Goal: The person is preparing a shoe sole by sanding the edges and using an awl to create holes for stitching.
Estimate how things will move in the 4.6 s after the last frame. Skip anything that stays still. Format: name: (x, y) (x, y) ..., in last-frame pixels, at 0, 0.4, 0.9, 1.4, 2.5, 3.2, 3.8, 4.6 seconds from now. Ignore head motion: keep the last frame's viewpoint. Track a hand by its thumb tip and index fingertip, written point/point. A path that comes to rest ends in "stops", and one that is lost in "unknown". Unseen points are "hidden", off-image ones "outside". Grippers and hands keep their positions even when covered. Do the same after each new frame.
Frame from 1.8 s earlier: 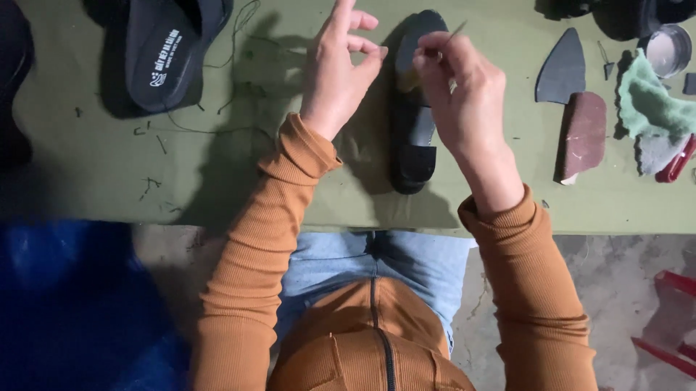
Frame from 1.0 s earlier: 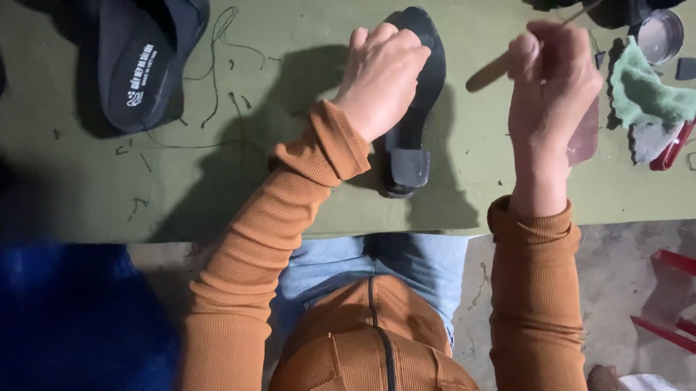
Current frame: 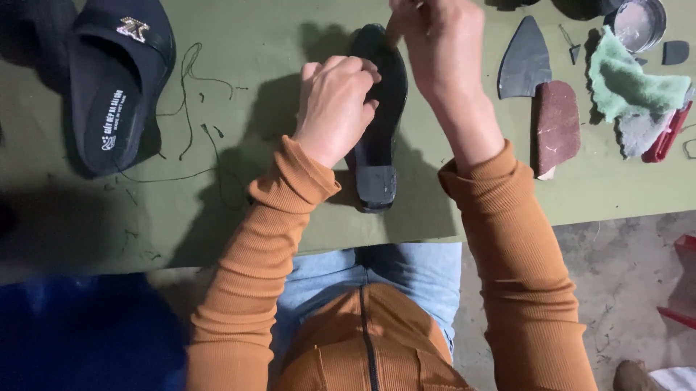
wooden-handled awl: (405, 15) (443, 64) (417, 108) (391, 122) (364, 20) (476, 116) (547, 190) (537, 202)
black block-heeled shoe with rubber half sole: (381, 119) (377, 119) (371, 126) (372, 128) (366, 126) (375, 132) (395, 148) (397, 150)
left hand: (371, 102)/(376, 83) (370, 104)/(376, 83) (336, 83)/(374, 79) (333, 84)/(375, 80) (337, 123)/(358, 112) (334, 119)/(364, 106) (369, 209)/(375, 171) (374, 211)/(384, 185)
right hand: (405, 3)/(396, 31) (433, 61)/(438, 48) (406, 106)/(406, 91) (374, 104)/(371, 95) (368, 5)/(373, 47) (492, 94)/(494, 95) (548, 190)/(547, 175) (535, 202)/(537, 188)

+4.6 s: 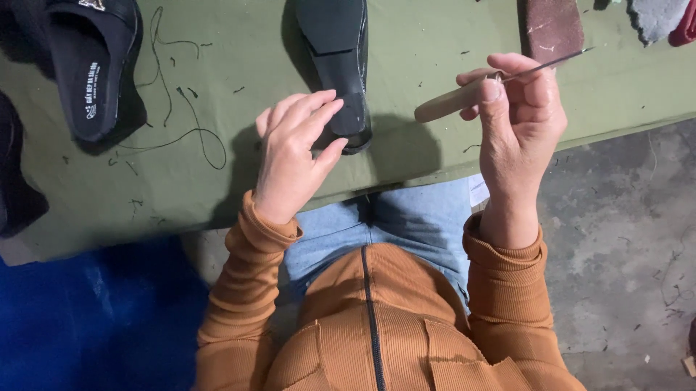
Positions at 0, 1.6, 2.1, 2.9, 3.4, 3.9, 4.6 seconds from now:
wooden-handled awl: (495, 80) hidden outside (454, 30) (442, 37) (442, 40) outside
left hand: (341, 139)/(341, 105) (329, 52)/(321, 27) (332, 65)/(312, 44) (328, 40)/(314, 35) (325, 16)/(322, 39) (324, 44)/(329, 19) (342, 76)/(331, 18)

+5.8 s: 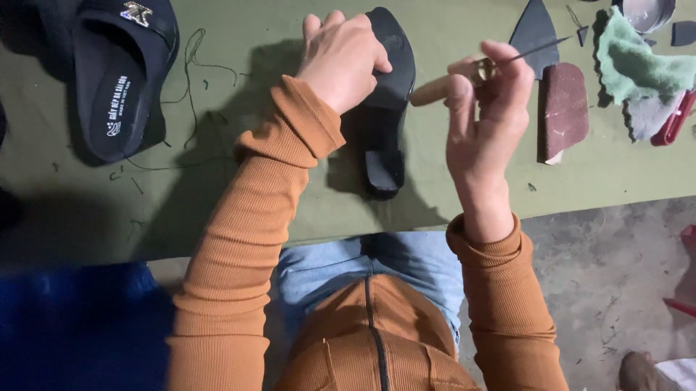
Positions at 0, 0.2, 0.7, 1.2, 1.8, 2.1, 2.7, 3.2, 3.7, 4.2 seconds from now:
wooden-handled awl: (483, 71) (436, 72) (413, 83) (354, 31) (450, 53) (478, 106) (486, 135) (452, 155) (438, 157) (431, 139)
left hand: (362, 71)/(386, 75) (368, 77)/(387, 74) (366, 80)/(377, 75) (365, 89)/(342, 60) (366, 89)/(347, 62) (368, 90)/(365, 64) (370, 91)/(373, 71) (380, 116)/(384, 93) (383, 101)/(389, 88) (381, 102)/(388, 92)
right hand: (462, 76)/(480, 53) (422, 81)/(432, 68) (406, 82)/(413, 70) outside (466, 33)/(473, 7) (491, 105)/(472, 86) (488, 156)/(488, 114) (458, 169)/(457, 133) (440, 168)/(433, 142) (434, 149)/(425, 127)

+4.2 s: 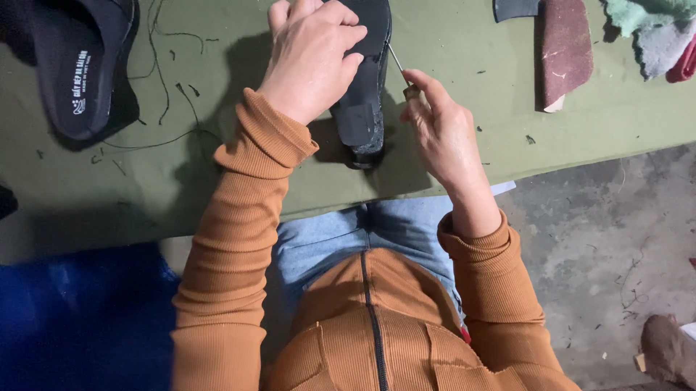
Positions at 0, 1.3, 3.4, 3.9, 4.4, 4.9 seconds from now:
wooden-handled awl: (410, 89) (422, 22) hidden (380, 74) (429, 82) (420, 101)
left hand: (356, 54)/(362, 42) (343, 20)/(361, 27) (310, 19)/(311, 31) unknown
right hand: (414, 99)/(404, 77) (429, 26)/(414, 15) (395, 69)/(382, 81) (414, 67)/(413, 91) (437, 85)/(438, 74) (426, 103)/(426, 100)

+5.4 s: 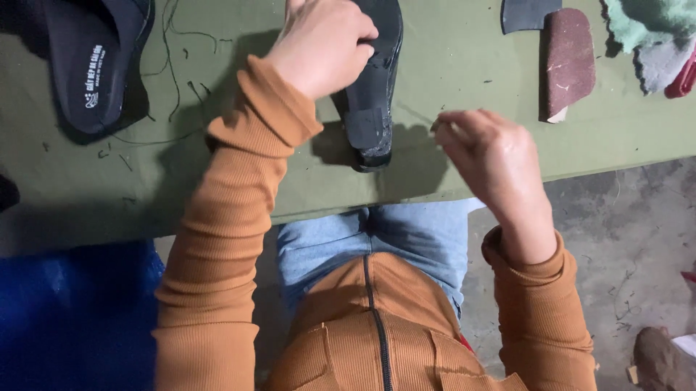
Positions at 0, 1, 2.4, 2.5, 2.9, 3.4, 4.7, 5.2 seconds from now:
wooden-handled awl: (437, 126) outside (456, 26) (451, 14) (438, 27) (461, 107) (408, 199) (419, 191)
black block-heeled shoe with rubber half sole: (372, 72) (366, 63) (365, 68) (364, 69) (364, 69) (365, 70) (360, 79) (360, 81)
left hand: (365, 43)/(363, 49) (349, 35)/(363, 25) (356, 53)/(369, 38) (357, 53)/(369, 39) (360, 57)/(369, 40) (363, 67)/(366, 46) (380, 160)/(351, 119) (381, 158)/(360, 122)
right hand: (439, 128)/(443, 121) outside (463, 26)/(458, 24) (458, 16)/(454, 13) (445, 27)/(441, 25) (460, 116)/(463, 98) (416, 201)/(392, 216) (427, 191)/(403, 206)

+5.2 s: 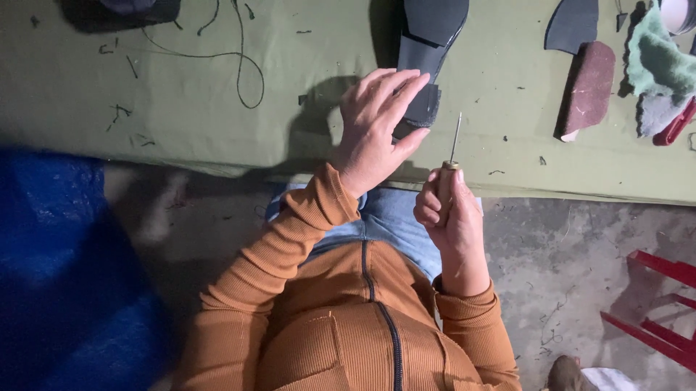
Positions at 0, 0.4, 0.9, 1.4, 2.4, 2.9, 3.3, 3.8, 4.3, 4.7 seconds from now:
wooden-handled awl: (450, 168) (457, 163) (453, 159) (457, 155) (454, 144) (535, 90) (555, 34) outside outside outside
black block-heeled shoe with rubber half sole: (426, 43) (427, 43) (429, 42) (429, 41) (437, 32) (437, 32) (449, 24) (426, 36) stops
left hand: (423, 127)/(425, 80) (431, 126)/(434, 75) (430, 127)/(435, 68) (432, 127)/(441, 65) (425, 116)/(420, 64) (428, 41)/(408, 73) outside (434, 18)/outside (437, 10)/outside (437, 11)/outside
right hand: (458, 170)/(429, 181) (467, 169)/(437, 173) (461, 167)/(433, 170) (466, 164)/(436, 167) (455, 160)/(444, 140) (541, 120)/(539, 94) (542, 70)/(563, 18) outside outside outside

